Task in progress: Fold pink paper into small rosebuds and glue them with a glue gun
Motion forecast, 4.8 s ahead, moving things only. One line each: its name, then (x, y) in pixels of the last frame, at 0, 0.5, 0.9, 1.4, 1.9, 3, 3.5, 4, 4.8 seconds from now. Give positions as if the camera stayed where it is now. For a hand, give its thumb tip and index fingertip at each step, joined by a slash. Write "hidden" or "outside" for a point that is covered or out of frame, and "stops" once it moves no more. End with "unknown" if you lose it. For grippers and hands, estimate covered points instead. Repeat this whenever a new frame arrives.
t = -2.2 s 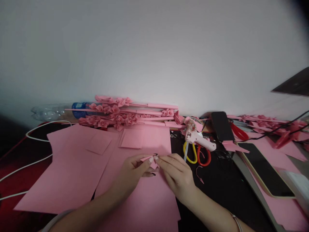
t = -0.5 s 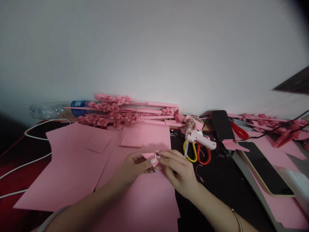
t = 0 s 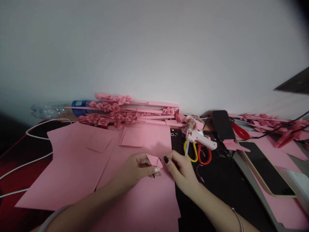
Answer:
small folded pink paper: (154, 161) (157, 165) (157, 164) (157, 165) (157, 166) (157, 167) (157, 170) stops
left hand: (160, 169)/(159, 166) (163, 167)/(159, 170) (162, 170)/(161, 176) (162, 173)/(163, 175) (163, 174)/(161, 177) (163, 176)/(162, 183) (164, 181)/(165, 186) (164, 181)/(164, 187) (164, 178)/(164, 183)
right hand: (165, 160)/(168, 167) (160, 162)/(171, 174) (160, 162)/(171, 174) (159, 165)/(171, 174) (161, 161)/(170, 174) (161, 160)/(170, 175) (158, 164)/(169, 175) (160, 166)/(172, 176) (159, 165)/(167, 177)

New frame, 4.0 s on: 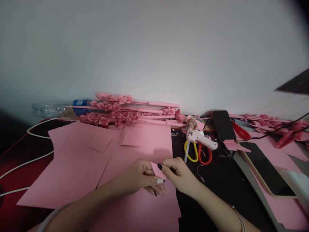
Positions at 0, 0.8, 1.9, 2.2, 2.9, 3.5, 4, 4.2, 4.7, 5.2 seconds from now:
small folded pink paper: (157, 170) (157, 169) (159, 163) (160, 164) (159, 162) (158, 164) (157, 162) (158, 164) (159, 168) (160, 168)
left hand: (164, 181)/(165, 186) (164, 177)/(164, 183) (156, 161)/(155, 167) (157, 160)/(156, 163) (155, 157)/(157, 159) (155, 158)/(155, 162) (154, 156)/(156, 157) (157, 160)/(159, 161) (160, 167)/(161, 166) (159, 166)/(159, 164)
right hand: (160, 166)/(172, 175) (159, 165)/(167, 176) (162, 161)/(159, 165) (166, 157)/(166, 167) (166, 159)/(160, 161) (162, 159)/(172, 174) (162, 166)/(160, 159) (160, 171)/(159, 168) (158, 172)/(165, 170) (159, 164)/(165, 166)

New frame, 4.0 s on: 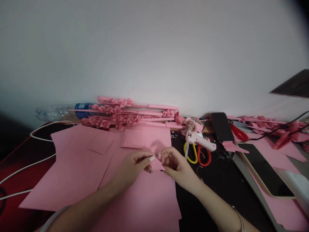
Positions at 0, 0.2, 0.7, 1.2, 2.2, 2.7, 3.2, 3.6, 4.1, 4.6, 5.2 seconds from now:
small folded pink paper: (157, 164) (158, 165) (159, 169) (160, 170) (158, 169) (159, 164) (158, 168) (160, 163) (161, 166) (160, 164) (160, 163)
left hand: (154, 157)/(156, 159) (157, 162)/(159, 162) (160, 169)/(161, 168) (159, 167)/(159, 165) (155, 164)/(159, 163) (155, 162)/(156, 151) (154, 164)/(159, 158) (154, 160)/(156, 155) (154, 165)/(153, 173) (155, 162)/(150, 172) (158, 159)/(153, 164)
right hand: (162, 167)/(160, 160) (160, 172)/(159, 169) (158, 173)/(164, 171) (159, 166)/(165, 167) (160, 164)/(163, 164) (158, 166)/(162, 171) (159, 164)/(164, 171) (160, 164)/(162, 170) (158, 170)/(163, 176) (158, 167)/(161, 172) (159, 164)/(160, 165)

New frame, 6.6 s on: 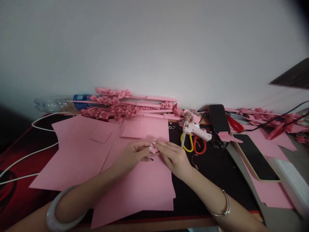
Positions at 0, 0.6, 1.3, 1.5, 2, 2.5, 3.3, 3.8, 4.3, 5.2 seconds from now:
small folded pink paper: (154, 149) (152, 149) (155, 154) (155, 155) (156, 152) (154, 147) (154, 149) (154, 151) (152, 150) (151, 147)
left hand: (155, 148)/(156, 149) (155, 151)/(156, 148) (157, 158)/(155, 152) (158, 161)/(155, 152) (155, 151)/(151, 147) (153, 148)/(153, 143) (152, 150)/(154, 143) (156, 151)/(157, 150) (156, 149)/(157, 151) (154, 147)/(156, 144)
right hand: (162, 151)/(152, 145) (163, 152)/(151, 145) (158, 152)/(166, 161) (157, 152)/(166, 161) (159, 149)/(163, 159) (160, 149)/(159, 150) (162, 150)/(154, 143) (162, 149)/(155, 147) (161, 150)/(154, 149) (161, 156)/(150, 143)

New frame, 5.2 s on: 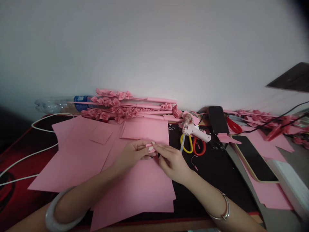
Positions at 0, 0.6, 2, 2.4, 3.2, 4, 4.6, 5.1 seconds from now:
small folded pink paper: (151, 148) (151, 148) (157, 158) (156, 151) (156, 150) (154, 152) (155, 156) (156, 156)
left hand: (154, 148)/(156, 145) (154, 148)/(155, 144) (158, 157)/(152, 151) (154, 151)/(154, 148) (152, 153)/(156, 148) (152, 152)/(154, 153) (155, 149)/(150, 165) (157, 151)/(155, 167)
right hand: (161, 157)/(150, 144) (161, 157)/(149, 144) (158, 153)/(166, 162) (161, 152)/(165, 160) (159, 154)/(165, 160) (159, 155)/(164, 162) (158, 156)/(163, 164) (158, 154)/(162, 163)

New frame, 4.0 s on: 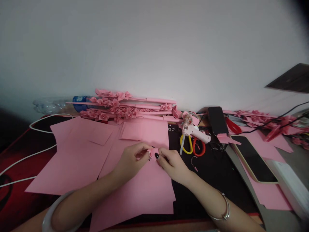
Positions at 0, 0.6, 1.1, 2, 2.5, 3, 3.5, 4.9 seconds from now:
left hand: (151, 153)/(153, 154) (155, 150)/(150, 166) (156, 153)/(154, 168) (156, 154)/(150, 169) (157, 161)/(153, 171) (157, 156)/(155, 171) (156, 153)/(155, 165) (150, 148)/(148, 151)

